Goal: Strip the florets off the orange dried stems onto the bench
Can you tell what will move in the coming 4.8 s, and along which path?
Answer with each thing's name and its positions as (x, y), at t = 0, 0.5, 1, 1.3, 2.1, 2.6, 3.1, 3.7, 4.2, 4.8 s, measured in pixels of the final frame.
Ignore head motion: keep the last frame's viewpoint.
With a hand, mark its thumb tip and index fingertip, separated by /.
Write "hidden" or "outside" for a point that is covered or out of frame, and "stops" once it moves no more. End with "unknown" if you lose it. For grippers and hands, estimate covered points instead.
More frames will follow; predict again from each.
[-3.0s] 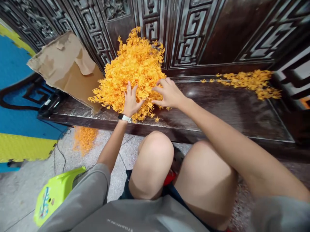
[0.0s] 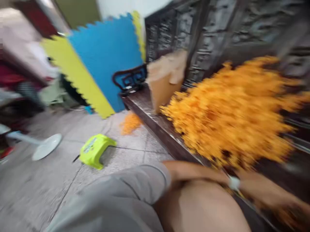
orange dried stem with florets: hidden (294, 214) (288, 209) (268, 201) (269, 207) (253, 186) (251, 188) stops

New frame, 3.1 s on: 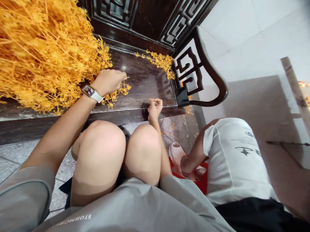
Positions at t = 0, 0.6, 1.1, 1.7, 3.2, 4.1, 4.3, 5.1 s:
orange dried stem with florets: (117, 93) (117, 93) (117, 93) (117, 93) (121, 100) (116, 94) (115, 93) (116, 95)
small orange floret: (150, 98) (148, 100) (146, 101) (143, 105) hidden hidden hidden hidden
left hand: (126, 78)/(124, 79) (127, 79)/(125, 79) (127, 79)/(126, 80) (127, 79)/(125, 80) (134, 91)/(131, 92) (124, 80)/(122, 83) (122, 79)/(121, 81) (122, 82)/(122, 83)

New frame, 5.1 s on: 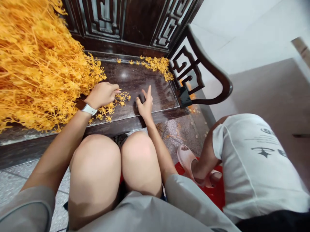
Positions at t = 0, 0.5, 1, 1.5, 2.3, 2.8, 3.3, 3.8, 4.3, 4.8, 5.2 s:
orange dried stem with florets: (113, 104) (118, 103) (112, 97) (112, 100) (119, 104) (119, 103) (114, 97) (110, 92) (113, 95) (126, 107) (128, 104)
small orange floret: hidden hidden hidden hidden hidden hidden (144, 98) (136, 103) hidden hidden hidden
left hand: (118, 90)/(118, 91) (125, 89)/(123, 92) (109, 79)/(110, 82) (111, 81)/(110, 82) (124, 88)/(123, 92) (120, 87)/(120, 90) unknown
right hand: (137, 95)/(148, 84) (134, 97)/(135, 92) (145, 94)/(145, 93) (127, 101)/(132, 87) (131, 94)/(131, 90) (130, 96)/(129, 101) (145, 95)/(141, 96) (137, 107)/(145, 95) (137, 105)/(141, 96) (127, 106)/(128, 101) (134, 102)/(135, 104)

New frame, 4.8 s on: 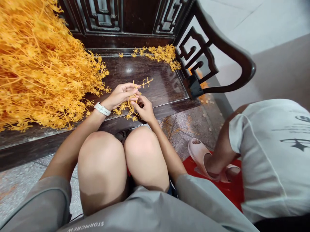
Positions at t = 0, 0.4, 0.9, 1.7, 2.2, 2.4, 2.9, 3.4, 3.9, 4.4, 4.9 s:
orange dried stem with florets: (131, 103) (133, 101) (129, 101) (131, 105) (135, 104) (132, 94) (118, 88) (124, 94) (117, 84) (116, 84) (120, 89)
small orange floret: hidden hidden hidden hidden hidden hidden hidden hidden (153, 91) (138, 98) (153, 69)
left hand: (139, 90)/(139, 88) (135, 91)/(133, 84) (121, 72)/(120, 78) (153, 85)/(152, 62) (142, 95)/(139, 94) (136, 85)/(132, 87) (119, 70)/(118, 76) (123, 93)/(120, 94) (114, 77)/(111, 84) (110, 74)/(105, 82) unknown
right hand: (132, 102)/(133, 97) (139, 97)/(140, 100) (135, 100)/(138, 104) (136, 99)/(138, 102) (142, 96)/(137, 96) (137, 98)/(134, 95) (136, 99)/(134, 94) (149, 94)/(143, 101) (152, 91)/(155, 87) (137, 99)/(146, 85) (139, 95)/(144, 85)

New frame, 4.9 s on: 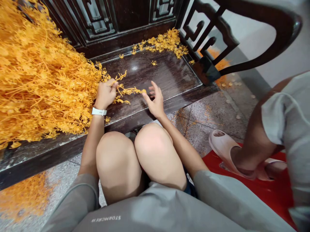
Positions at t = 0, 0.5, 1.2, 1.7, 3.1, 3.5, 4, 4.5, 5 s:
orange dried stem with florets: (124, 91) (134, 94) (121, 91) (122, 90) (130, 97) (129, 93) (120, 83) (122, 85) (132, 94)
small orange floret: hidden hidden (150, 89) (151, 90) (164, 75) stops
right hand: (144, 93)/(147, 82) (162, 87)/(156, 91) (155, 92)/(157, 81) (154, 97)/(154, 86) (154, 88)/(155, 94) (150, 97)/(153, 102) (152, 92)/(159, 86) (148, 93)/(150, 94) (149, 91)/(148, 92)

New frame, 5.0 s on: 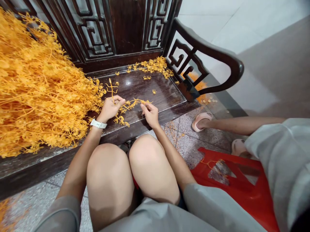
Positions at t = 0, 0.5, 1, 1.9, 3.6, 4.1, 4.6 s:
orange dried stem with florets: (125, 106) (98, 87) (112, 94) (113, 96) (113, 92) (116, 93) (116, 94)
left hand: (127, 100)/(123, 104) (85, 88)/(88, 90) (104, 91)/(104, 94) (107, 92)/(106, 96) (101, 88)/(102, 93) (105, 89)/(106, 94) (107, 89)/(108, 94)
right hand: (141, 104)/(140, 105) (144, 107)/(147, 112) (143, 104)/(146, 108) (141, 103)/(141, 101) unknown

